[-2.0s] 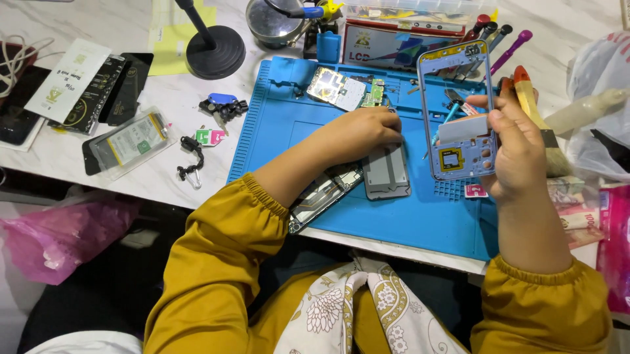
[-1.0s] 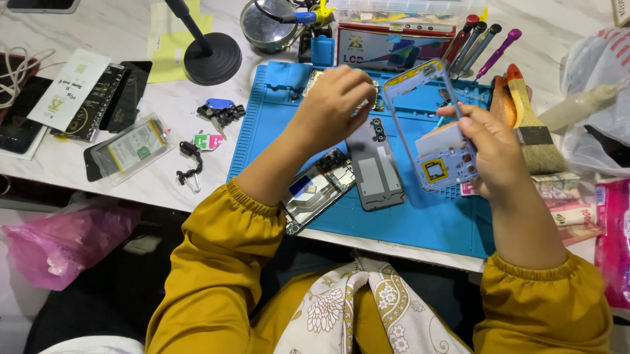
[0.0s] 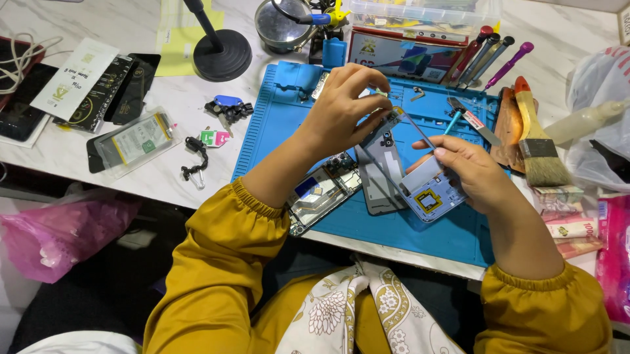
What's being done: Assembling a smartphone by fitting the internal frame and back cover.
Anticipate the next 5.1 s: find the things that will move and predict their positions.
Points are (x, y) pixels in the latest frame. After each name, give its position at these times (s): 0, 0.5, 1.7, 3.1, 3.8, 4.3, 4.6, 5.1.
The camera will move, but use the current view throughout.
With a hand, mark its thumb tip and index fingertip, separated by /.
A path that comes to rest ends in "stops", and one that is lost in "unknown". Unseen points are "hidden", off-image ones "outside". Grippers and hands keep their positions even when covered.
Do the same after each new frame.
light blue phone internal frame: (408, 167) (463, 116) (457, 120) (453, 123) (419, 155) (413, 171) stops
opened phone body with exposed circuitry: (320, 193) (320, 193) (328, 193) (272, 147) (265, 150) stops
left hand: (389, 108)/(386, 107) (358, 115)/(348, 111) (332, 227)/(324, 170) (285, 163)/(259, 133) (344, 162)/(347, 170) (370, 130)/(366, 135) (377, 129)/(376, 126) (378, 120)/(383, 124)
right hand: (435, 150)/(415, 146) (499, 118)/(479, 110) (494, 122)/(474, 114) (491, 123)/(468, 114) (444, 141)/(423, 140) (431, 152)/(412, 151) (429, 154)/(410, 152) (428, 157)/(409, 155)

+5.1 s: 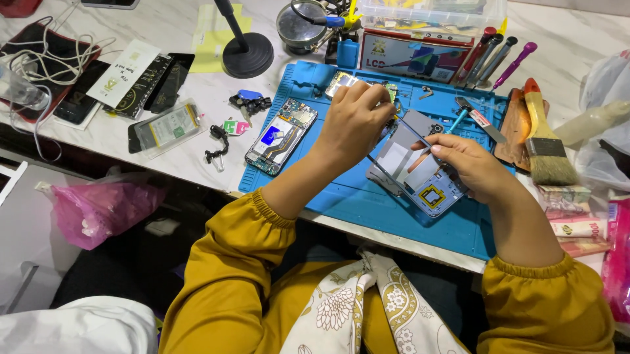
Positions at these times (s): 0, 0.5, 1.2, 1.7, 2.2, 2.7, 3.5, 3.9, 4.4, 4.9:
light blue phone internal frame: (415, 165) (420, 135) (358, 156) (281, 138) stops
gray phone back cover: (402, 154) (402, 154) (402, 154) (402, 154) (402, 154) (402, 154) (402, 154) (403, 151) (356, 52) (368, 88)
left hand: (382, 110)/(387, 114) (400, 168)/(386, 146) (336, 171)/(341, 151) (260, 142)/(267, 126) (252, 135)/(256, 124) (285, 172)/(256, 119) (376, 150)/(381, 108) (410, 163)/(415, 102) (349, 50)/(364, 41) (344, 66)/(404, 63)
right hand: (431, 148)/(414, 147) (446, 134)/(432, 131) (408, 167)/(393, 163) (416, 163)/(398, 160) (417, 161)/(399, 157) (434, 145)/(419, 140) (449, 135)/(441, 122) (469, 132)/(457, 136) (462, 107)/(456, 102) (453, 108)/(455, 96)

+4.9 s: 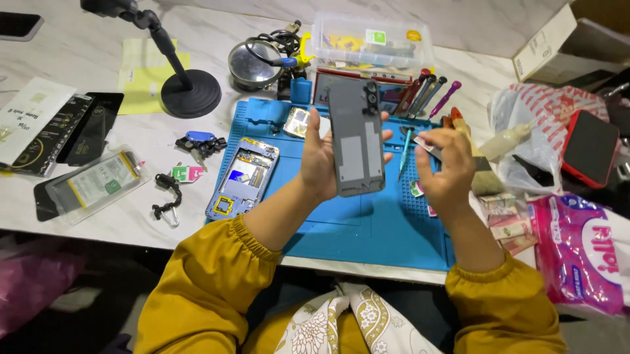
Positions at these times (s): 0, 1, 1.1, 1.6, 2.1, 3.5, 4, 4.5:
gray phone back cover: (356, 137) (381, 191) (379, 195) (391, 192) (390, 194) (393, 188) (386, 195) (389, 169)
left hand: (314, 110)/(372, 106) (371, 153)/(396, 169) (387, 184)/(396, 180) (375, 205)/(401, 174) (372, 204)/(411, 178) (390, 166)/(405, 161) (389, 173)/(401, 175) (381, 149)/(399, 140)
right hand: (420, 145)/(420, 134) (384, 170)/(386, 175) (384, 172)/(388, 174) (432, 143)/(437, 148) (536, 114)/(532, 114) (411, 148)/(414, 147) (413, 151)/(415, 154) (428, 138)/(430, 137)

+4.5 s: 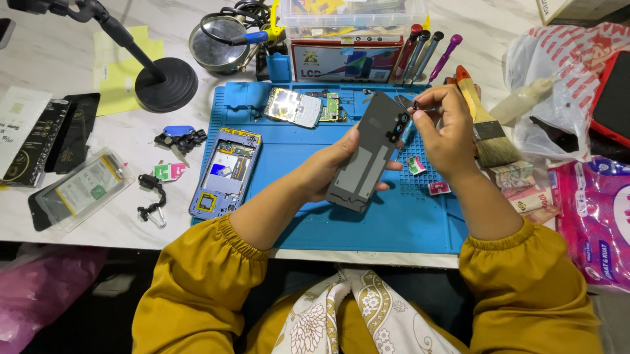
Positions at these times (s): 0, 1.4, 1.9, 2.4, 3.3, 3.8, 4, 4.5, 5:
gray phone back cover: (367, 152) (348, 126) (339, 120) (335, 123) (337, 122) (314, 105) (307, 105) (285, 103) (265, 93)
left hand: (360, 128)/(385, 114) (322, 104)/(368, 98) (313, 109)/(356, 97) (308, 106)/(352, 93) (301, 103)/(355, 90) (277, 92)/(324, 68) (270, 96)/(319, 70) (263, 113)/(256, 76) (262, 109)/(234, 76)
right hand: (420, 108)/(422, 106) (379, 141)/(384, 144) (375, 148)/(360, 158) (364, 156)/(365, 163) (376, 158)/(377, 169) (383, 165)/(382, 174) (384, 170)/(385, 179) (367, 217)/(370, 224) (425, 300)/(429, 310)

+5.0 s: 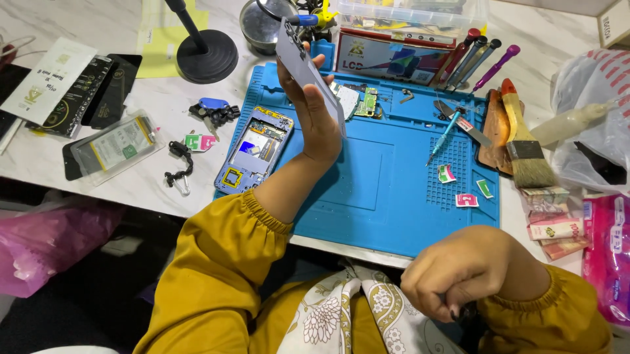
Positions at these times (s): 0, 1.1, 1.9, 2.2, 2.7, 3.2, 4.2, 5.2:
gray phone back cover: (311, 77) (372, 117) (366, 111) (368, 113) (363, 110) (347, 93) (377, 125) (385, 130)
left hand: (306, 92)/(283, 55) (352, 126)/(361, 81) (345, 117)/(354, 80) (348, 119)/(360, 82) (350, 121)/(348, 77) (341, 108)/(335, 65) (353, 108)/(389, 88) (376, 109)/(394, 93)
right hand: (451, 307)/(450, 319) (386, 172)/(388, 180) (380, 169)/(381, 163) (377, 171)/(383, 169) (382, 192)/(383, 192) (372, 238)/(366, 234) (418, 149)/(428, 147) (414, 150)/(417, 141)

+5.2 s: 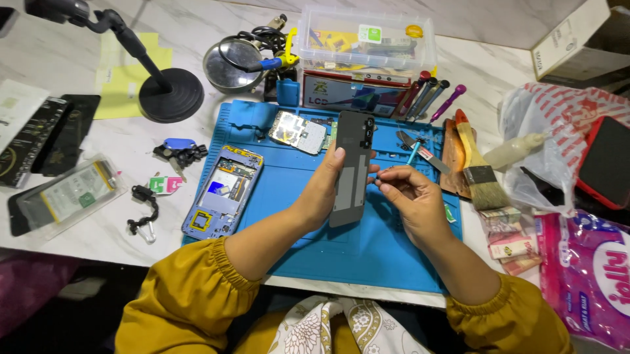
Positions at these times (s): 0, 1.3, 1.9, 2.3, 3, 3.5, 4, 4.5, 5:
left hand: (341, 151)/(357, 132) (345, 146)/(360, 131) (342, 150)/(357, 133) (355, 154)/(354, 136) (351, 153)/(347, 127) stops

